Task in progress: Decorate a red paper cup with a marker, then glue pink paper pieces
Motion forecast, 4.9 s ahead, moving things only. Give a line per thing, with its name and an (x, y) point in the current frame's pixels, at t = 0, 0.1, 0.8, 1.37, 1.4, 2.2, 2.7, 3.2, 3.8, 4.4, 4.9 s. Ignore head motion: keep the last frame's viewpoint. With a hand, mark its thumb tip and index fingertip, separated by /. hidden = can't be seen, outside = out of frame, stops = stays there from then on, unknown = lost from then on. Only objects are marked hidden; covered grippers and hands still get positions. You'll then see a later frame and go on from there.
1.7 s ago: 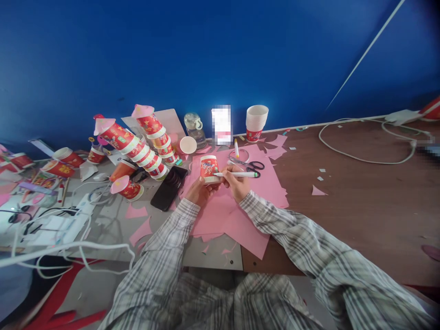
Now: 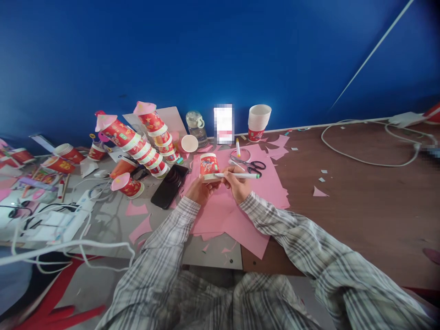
left hand: (201, 174)/(214, 171) (201, 174)/(213, 171) (201, 174)/(213, 171) (202, 174)/(213, 172) (202, 174)/(213, 172) (201, 174)/(214, 171) (201, 174)/(213, 170) (201, 174)/(214, 171) (201, 174)/(213, 171) (203, 174)/(213, 169) (208, 181)/(215, 169)
right hand: (226, 171)/(224, 174) (225, 171)/(223, 173) (226, 172)/(224, 174) (224, 172)/(222, 173) (224, 172)/(222, 173) (228, 172)/(226, 175) (229, 169)/(227, 173) (226, 172)/(224, 175) (226, 173)/(224, 176) (232, 166)/(228, 163) (230, 169)/(225, 166)

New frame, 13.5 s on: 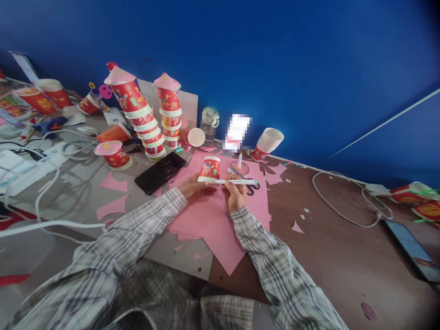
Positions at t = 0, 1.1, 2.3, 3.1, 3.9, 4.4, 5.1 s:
white marker with green end: (236, 182) (238, 179) (240, 180) (242, 179) (231, 189) (231, 192) (222, 192)
right hand: (227, 181)/(227, 179) (231, 179)/(230, 178) (233, 180)/(232, 179) (236, 176)/(234, 174) (220, 184)/(224, 173) (219, 189)/(223, 176) (215, 188)/(217, 176)

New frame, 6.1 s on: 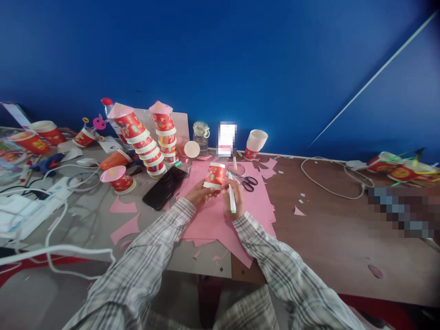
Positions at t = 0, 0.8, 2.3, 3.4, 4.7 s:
white marker with green end: (231, 196) (235, 193) (238, 192) stops
right hand: (225, 191)/(224, 183) (231, 190)/(224, 188) (234, 188)/(226, 187) (235, 187)/(228, 187) (236, 184)/(230, 186)

